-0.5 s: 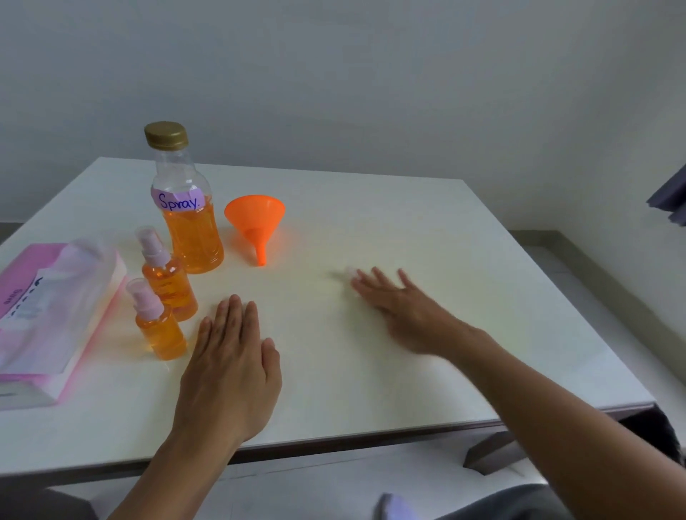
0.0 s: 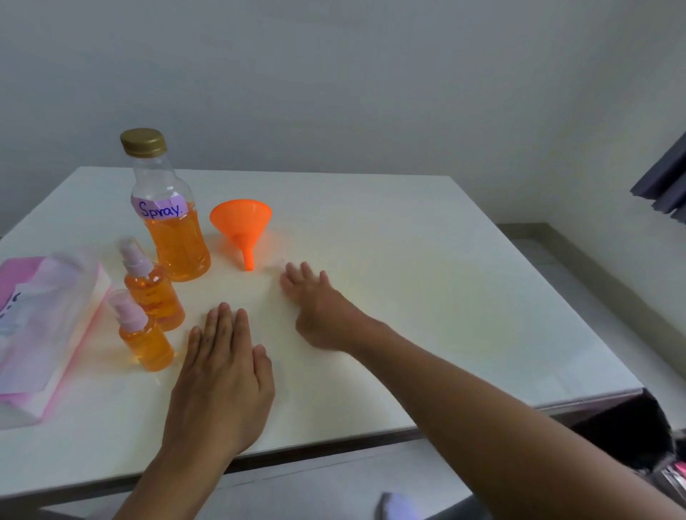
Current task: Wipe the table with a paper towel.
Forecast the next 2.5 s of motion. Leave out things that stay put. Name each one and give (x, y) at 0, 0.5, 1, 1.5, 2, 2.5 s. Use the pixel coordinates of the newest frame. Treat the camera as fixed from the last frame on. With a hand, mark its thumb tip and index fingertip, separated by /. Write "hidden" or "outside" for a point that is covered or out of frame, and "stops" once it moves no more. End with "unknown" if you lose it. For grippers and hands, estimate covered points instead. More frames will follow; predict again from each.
white paper towel: (284, 268) (381, 235) (387, 281) (320, 276) (388, 282) (568, 289)
left hand: (260, 341)/(238, 297) (260, 338)/(236, 297) (258, 343)/(238, 300) (258, 341)/(237, 301) (269, 342)/(252, 303) (455, 354)/(443, 309)
right hand: (314, 310)/(293, 268) (390, 264)/(388, 239) (436, 313)/(408, 273) (346, 314)/(327, 278) (419, 320)/(391, 285) (597, 296)/(578, 280)

